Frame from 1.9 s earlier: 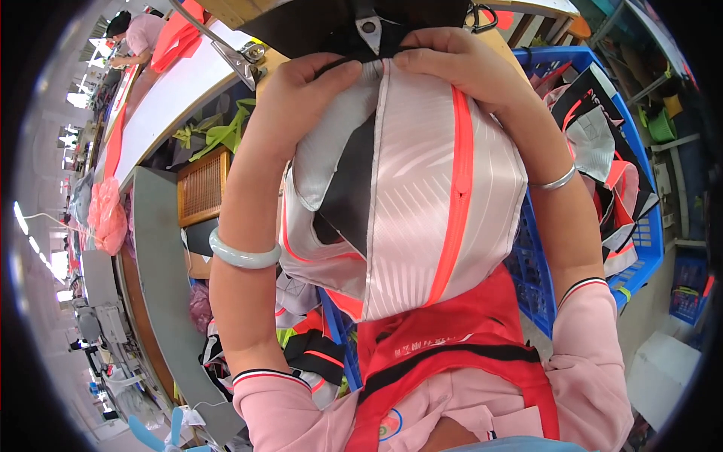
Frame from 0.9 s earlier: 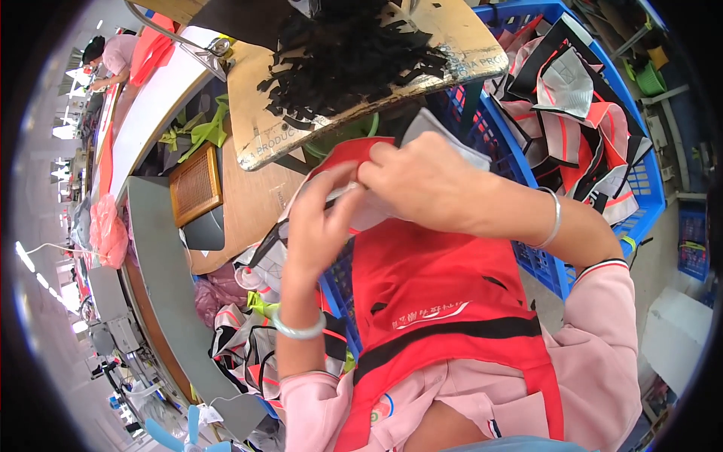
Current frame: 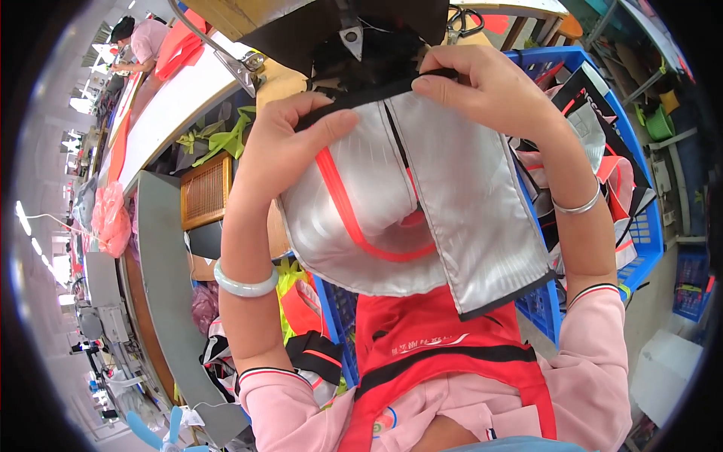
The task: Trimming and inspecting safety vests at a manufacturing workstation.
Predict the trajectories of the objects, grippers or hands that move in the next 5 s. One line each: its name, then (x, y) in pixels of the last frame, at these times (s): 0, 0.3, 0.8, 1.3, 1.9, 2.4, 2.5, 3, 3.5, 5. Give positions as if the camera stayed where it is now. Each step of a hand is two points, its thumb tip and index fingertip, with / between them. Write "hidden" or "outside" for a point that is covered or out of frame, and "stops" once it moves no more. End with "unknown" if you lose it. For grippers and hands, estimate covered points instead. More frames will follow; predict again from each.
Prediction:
silver safety vest with orange stripes and black trim: (412, 198) (405, 175) (403, 169) (394, 245) (403, 265) (425, 226) (430, 228) (393, 191) (378, 155) (462, 282)
left hand: (352, 124)/(339, 121) (339, 96)/(334, 98) (327, 74)/(325, 77) (415, 193)/(403, 190) (416, 241)/(433, 212) (387, 204)/(385, 193) (394, 203)/(390, 192) (351, 151)/(339, 153) (343, 95)/(340, 99) (399, 251)/(383, 225)
right hand: (423, 88)/(430, 85) (407, 68)/(418, 65) (395, 46)/(407, 48) (447, 240)/(434, 208) (432, 248)/(419, 191) (456, 195)/(462, 180) (458, 192)/(464, 180) (432, 135)/(445, 120) (396, 82)/(411, 80) (463, 228)/(465, 224)

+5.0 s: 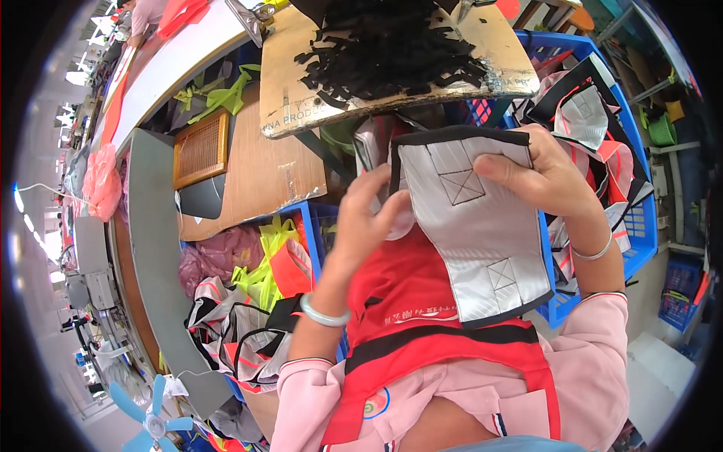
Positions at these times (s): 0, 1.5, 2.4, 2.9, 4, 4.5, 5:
silver safety vest with orange stripes and black trim: (474, 220) (465, 137) hidden hidden (597, 140) stops
silver safety vest with orange stripes and black trim: (378, 158) (332, 126) (353, 199) (392, 222) (445, 264) (426, 271) (421, 235)
left hand: (402, 198)/(386, 171) (349, 28)/(341, 33) (346, 147)/(339, 151) (387, 182)/(387, 178) (415, 256)/(443, 217) (426, 243)/(423, 229) (417, 176)/(403, 139)
right hand: (478, 161)/(477, 162) (481, 17)/(466, 32) unknown

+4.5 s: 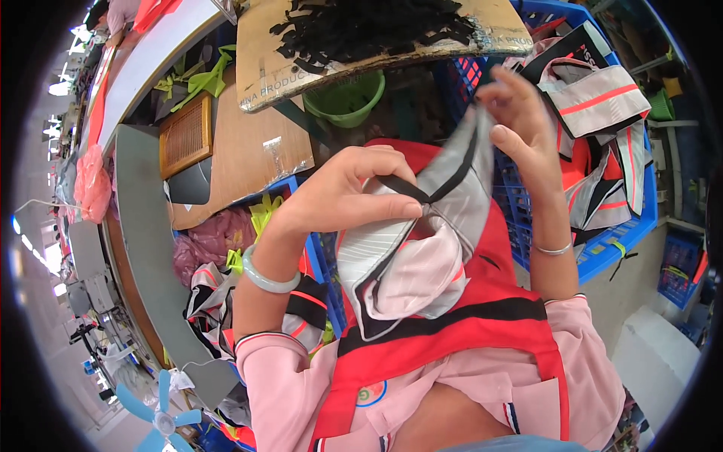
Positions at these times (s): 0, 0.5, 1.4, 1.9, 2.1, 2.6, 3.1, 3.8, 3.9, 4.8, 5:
silver safety vest with orange stripes and black trim: (416, 243) (406, 202) (403, 165) (397, 168) (391, 143) (366, 91) (352, 78) (339, 68) (338, 68) (388, 199) (402, 192)
left hand: (414, 212)/(410, 196) (397, 136)/(380, 97) (391, 135)/(366, 100) (407, 103)/(386, 80) (393, 68)/(372, 56) outside/(352, 1) outside outside (326, 0)/outside (373, 148)/(367, 127) (350, 166)/(350, 141)
right hand: (491, 135)/(485, 89) (434, 102)/(439, 86) (424, 96)/(435, 90) (414, 59)/(420, 65) (405, 37)/(412, 45) outside outside outside outside (388, 202)/(380, 170) (440, 173)/(418, 156)

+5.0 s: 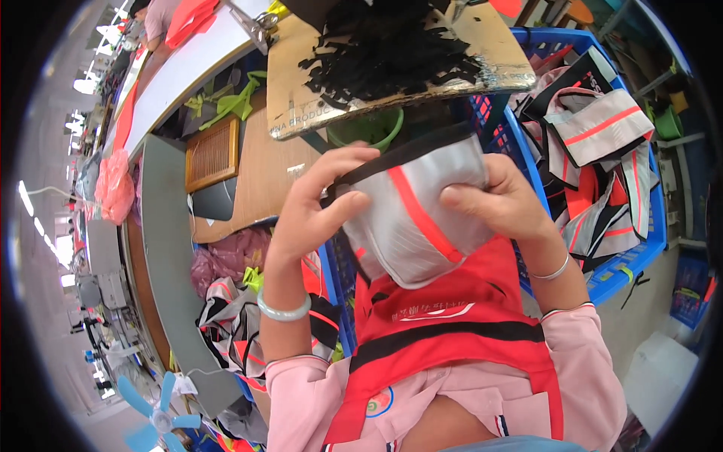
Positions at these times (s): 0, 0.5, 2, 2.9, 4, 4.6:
silver safety vest with orange stripes and black trim: (412, 215) (412, 204) (388, 105) (473, 207) (425, 161) (417, 128)
left hand: (369, 191)/(371, 169) (415, 144)/(414, 126) (349, 21)/(351, 26) (403, 162)/(395, 136) (363, 57)/(352, 68) (355, 26)/(353, 33)
right hand: (445, 199)/(427, 184) (443, 156)/(445, 122) (395, 12)/(397, 16) (475, 137)/(465, 142) (412, 48)/(416, 45) (397, 14)/(396, 19)

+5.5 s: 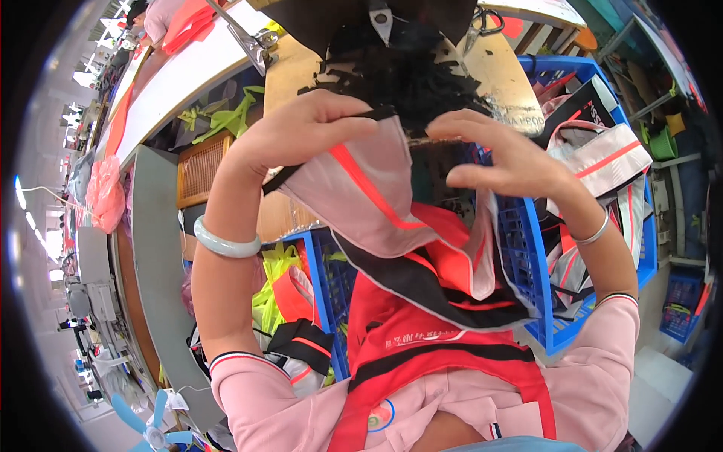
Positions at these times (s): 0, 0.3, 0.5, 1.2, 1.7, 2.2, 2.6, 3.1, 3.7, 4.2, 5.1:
silver safety vest with orange stripes and black trim: (395, 220) (451, 214) (477, 209) (469, 189) (459, 163) (456, 157) (464, 162) (571, 219) (619, 215) stops
silver and black safety vest with orange stripes: (299, 353) (299, 353) (299, 353) (299, 353) (299, 353) (299, 353) (299, 353) (299, 353) (274, 369) (280, 372) (251, 373)
left hand: (365, 132)/(361, 134) (424, 166)/(423, 152) (403, 168)/(404, 153) (390, 86)/(390, 88) (372, 63)/(368, 66) (369, 51)/(359, 61) (344, 76)/(353, 88) (314, 270)/(307, 259) (312, 364)/(287, 342) (289, 362)/(286, 360) (257, 322)/(246, 322)
right hand: (455, 179)/(438, 136) (461, 169)/(451, 165) (511, 157)/(497, 156) (494, 104)/(481, 104) (477, 77)/(466, 83) (476, 71)/(462, 78) (488, 63)/(473, 69) (624, 153)/(612, 133) (612, 187)/(607, 171) (603, 204)/(609, 186) (611, 191)/(607, 176)

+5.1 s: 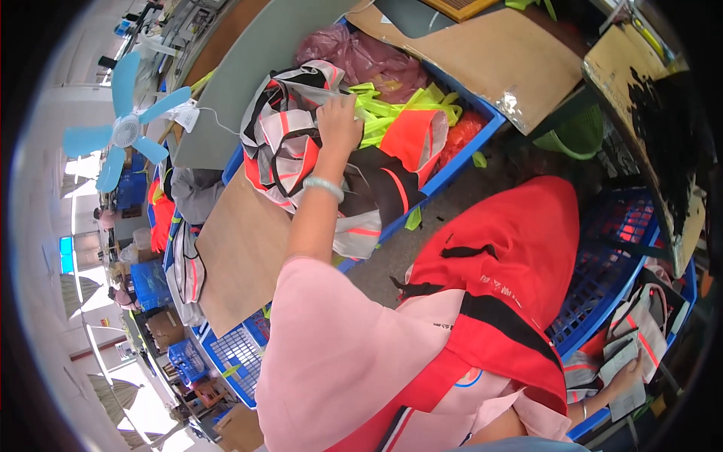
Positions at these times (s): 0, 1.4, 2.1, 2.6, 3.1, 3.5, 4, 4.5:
silver and black safety vest with orange stripes: (316, 153) hidden (705, 203) (697, 188) (691, 186) hidden hidden hidden
left hand: (367, 121)/(355, 111) (680, 170)/(681, 140) (692, 156)/(683, 153) (692, 141)/(685, 138) (697, 133)/(691, 134) (678, 195)/(670, 183) (642, 216)/(637, 211) (642, 210)/(659, 212)
right hand: (636, 359)/(642, 350) (679, 213)/(664, 194) (704, 176)/(696, 168) (703, 161)/(696, 158) unknown

